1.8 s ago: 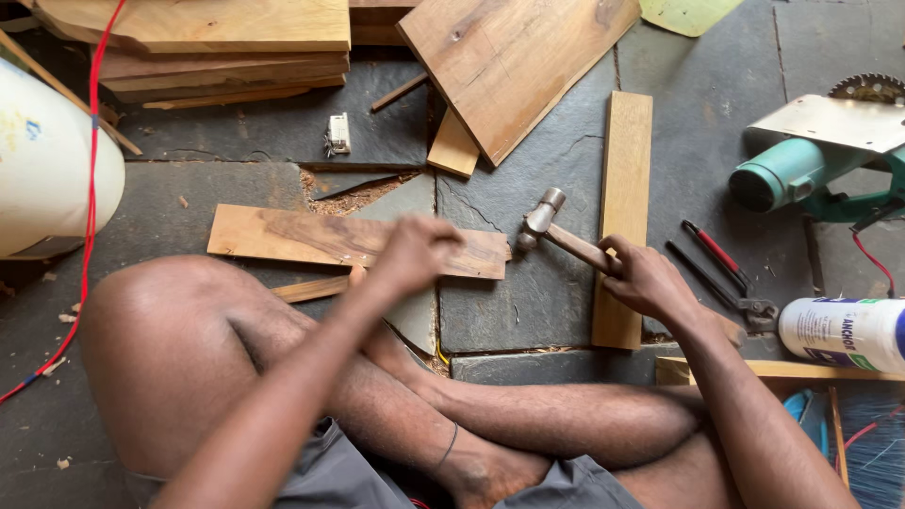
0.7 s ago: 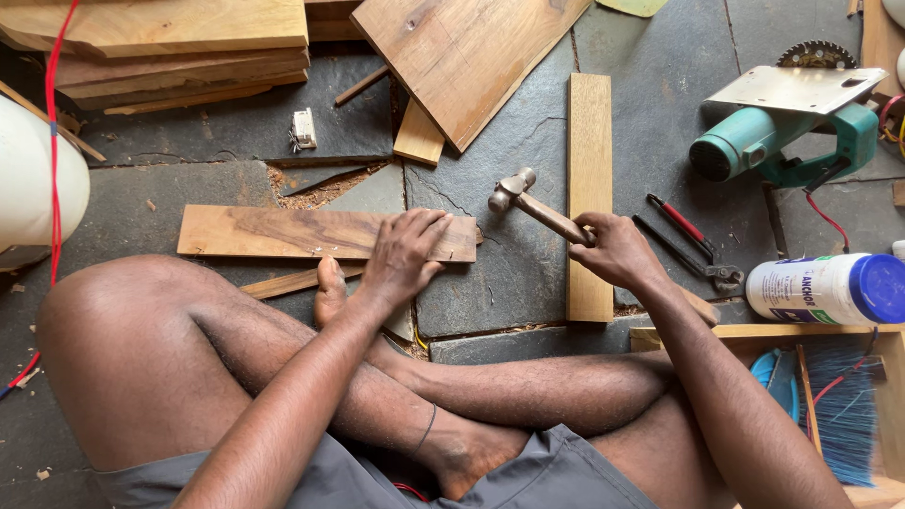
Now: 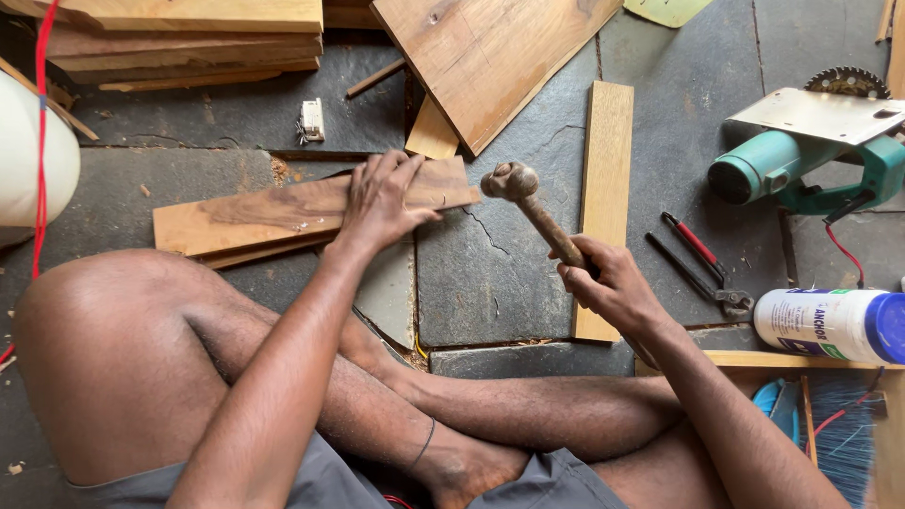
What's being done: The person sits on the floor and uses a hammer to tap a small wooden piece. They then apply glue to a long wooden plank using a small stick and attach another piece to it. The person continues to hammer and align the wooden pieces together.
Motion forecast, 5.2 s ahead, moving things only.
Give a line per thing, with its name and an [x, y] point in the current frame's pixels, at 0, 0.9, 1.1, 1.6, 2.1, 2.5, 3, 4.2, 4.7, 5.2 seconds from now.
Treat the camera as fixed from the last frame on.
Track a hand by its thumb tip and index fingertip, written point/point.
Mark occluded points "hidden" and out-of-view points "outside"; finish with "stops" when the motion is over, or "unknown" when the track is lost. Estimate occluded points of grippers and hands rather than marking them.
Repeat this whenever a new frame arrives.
ball-peen hammer with wooden handle: [567, 252] [578, 248] [580, 246] [552, 260] [514, 251] [504, 256] [505, 249] [495, 247] [506, 228] [504, 242]
brown dark-grained wooden plank: [312, 209] [283, 203] [292, 218] [297, 216] [292, 212] [295, 213] [294, 213] [295, 216] [294, 211] [292, 221]
narrow brown wooden strip: [317, 239] [277, 265] stops
left hand: [436, 226]/[418, 159] [413, 229]/[411, 160] [425, 249]/[423, 182] [426, 237]/[419, 164] [425, 236]/[420, 166] [427, 235]/[421, 167] [432, 229]/[419, 166] stops
right hand: [565, 271]/[553, 259] [580, 263]/[584, 250] [582, 261]/[589, 254] [545, 273]/[550, 271] [501, 260]/[505, 240] [492, 268]/[494, 251] [493, 260]/[499, 250] [484, 256]/[486, 240] [497, 249]/[499, 235] [494, 254]/[497, 229]

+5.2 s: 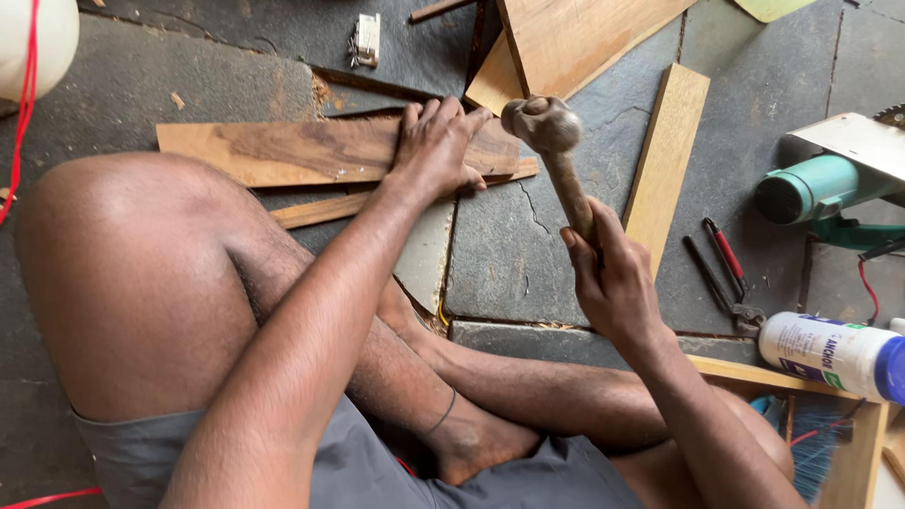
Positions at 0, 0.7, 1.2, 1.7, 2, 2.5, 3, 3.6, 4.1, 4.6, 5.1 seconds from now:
ball-peen hammer with wooden handle: [583, 223] [566, 229] [572, 233] [600, 217] [639, 210] [645, 206] [634, 203] [594, 213] [581, 217] [581, 210] [608, 217]
brown dark-grained wooden plank: [338, 151] [340, 156] [339, 154] [345, 152] [308, 154] [310, 151] [357, 151] [360, 168] [348, 163] [346, 161] [335, 160]
left hand: [484, 192]/[484, 113] [488, 188]/[489, 112] [484, 186]/[487, 110] [481, 188]/[485, 115] [472, 151]/[465, 137] [468, 153]/[466, 138] [490, 131]/[484, 142] [480, 187]/[470, 114] [478, 187]/[473, 115] stops
right hand: [570, 235]/[575, 209] [556, 242]/[560, 221] [559, 242]/[564, 223] [587, 227]/[593, 204] [628, 217]/[619, 211] [634, 209]/[623, 202] [619, 214]/[618, 214] [578, 224]/[579, 202] [565, 226]/[570, 199] [570, 222]/[573, 203] [597, 226]/[603, 211]

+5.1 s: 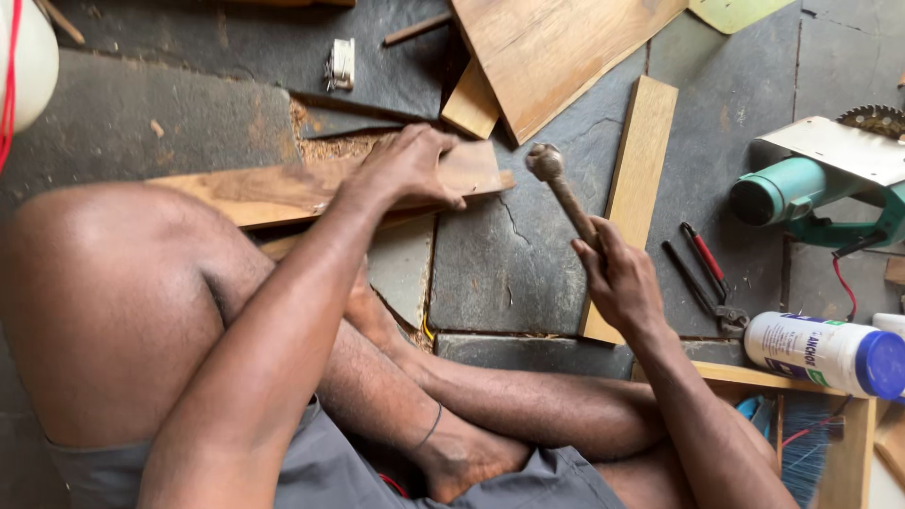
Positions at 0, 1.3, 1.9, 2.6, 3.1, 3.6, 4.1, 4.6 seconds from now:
ball-peen hammer with wooden handle: [588, 235] [716, 252] [730, 273] stops
brown dark-grained wooden plank: [314, 189] [334, 206] [356, 190] [321, 39] outside [395, 1] [372, 160] [404, 180]
wide wooden board: [557, 40] [557, 40] [557, 40] outside outside [641, 117] [576, 238] [576, 244]
left hand: [459, 213]/[454, 144] [485, 171]/[455, 173] [509, 159]/[478, 152] outside outside outside [504, 125]/[499, 80] [458, 387]/[452, 300]
right hand: [579, 243]/[585, 228] [702, 245]/[730, 232] [608, 214]/[640, 191] [518, 31]/[603, 82] [491, 59]/outside [522, 232]/[549, 224] [443, 317]/[462, 303] [635, 352]/[692, 326]

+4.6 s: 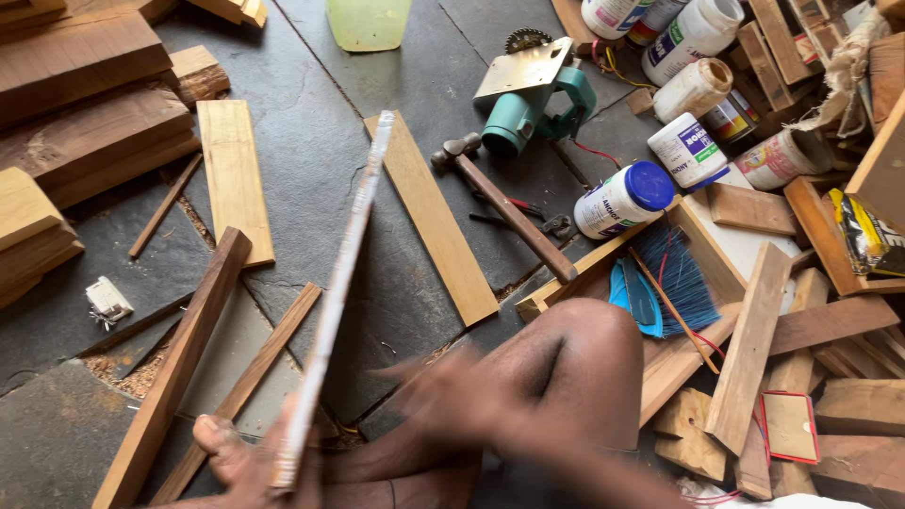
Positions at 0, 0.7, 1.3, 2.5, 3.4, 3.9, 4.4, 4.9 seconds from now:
wide wooden board: [335, 297] [302, 291] [319, 279] [337, 274] [347, 280] [332, 276] stops
white glue jar with printed label: [622, 201] [614, 195] [395, 380] stops
round blue jar lid: [649, 185] [638, 177] [410, 377] [440, 275] stops
thin wooden glue stick: [673, 310] [673, 310] [673, 310] [673, 294] [473, 380] [505, 380] [522, 388] [539, 408]
left hand: [341, 470]/[286, 411] [284, 418]/[260, 392] [313, 417]/[294, 391] [307, 377]/[277, 347] [323, 378]/[303, 345] stops
right hand: [453, 324]/[480, 272] [602, 208]/[647, 159] [402, 441]/[389, 342] [670, 298]/[673, 299] [471, 398]/[415, 376] [513, 384]/[471, 366] [532, 406]/[471, 366] [514, 401]/[491, 387]

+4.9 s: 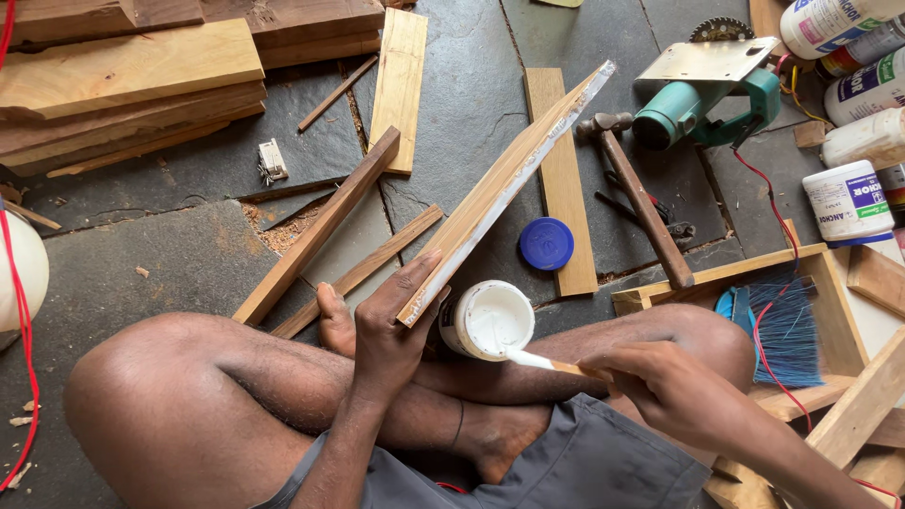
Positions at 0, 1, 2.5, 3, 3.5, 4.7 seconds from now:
thin wooden glue stick: [651, 389] [564, 364] [623, 256] [658, 223] [687, 202] [695, 118]
right hand: [609, 379]/[587, 358] [534, 365]/[499, 328] [590, 258]/[572, 216] [612, 218]/[602, 177] [636, 193]/[632, 161] [658, 125]/[654, 91]

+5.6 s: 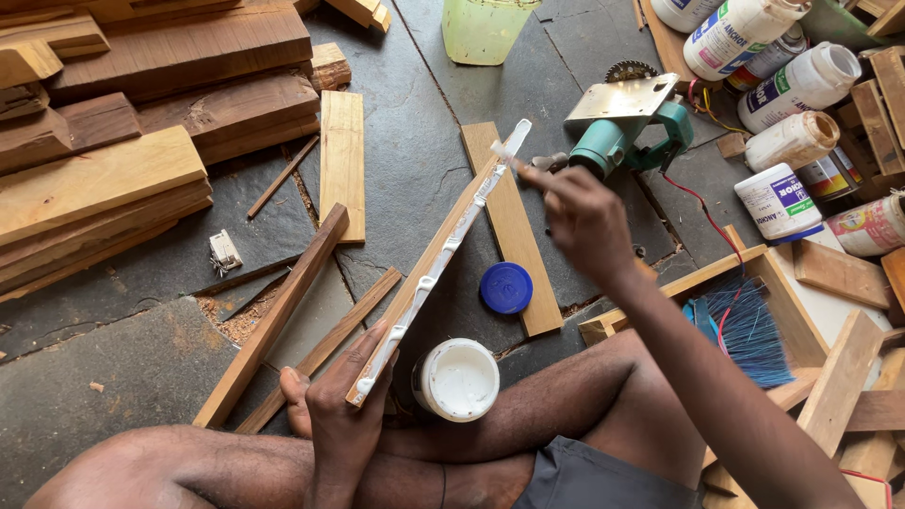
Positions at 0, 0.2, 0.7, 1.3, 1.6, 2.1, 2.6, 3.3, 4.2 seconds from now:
thin wooden glue stick: [575, 212] [549, 256] [595, 160] [559, 234] [592, 178] [513, 293] [563, 207] [479, 385] [463, 388]
right hand: [544, 193]/[530, 173] [524, 251]/[506, 225] [576, 150]/[561, 120] [537, 220]/[516, 196] [561, 163]/[548, 144] [497, 284]/[473, 263] [543, 204]/[528, 175] [456, 387]/[420, 351] [442, 387]/[401, 351]

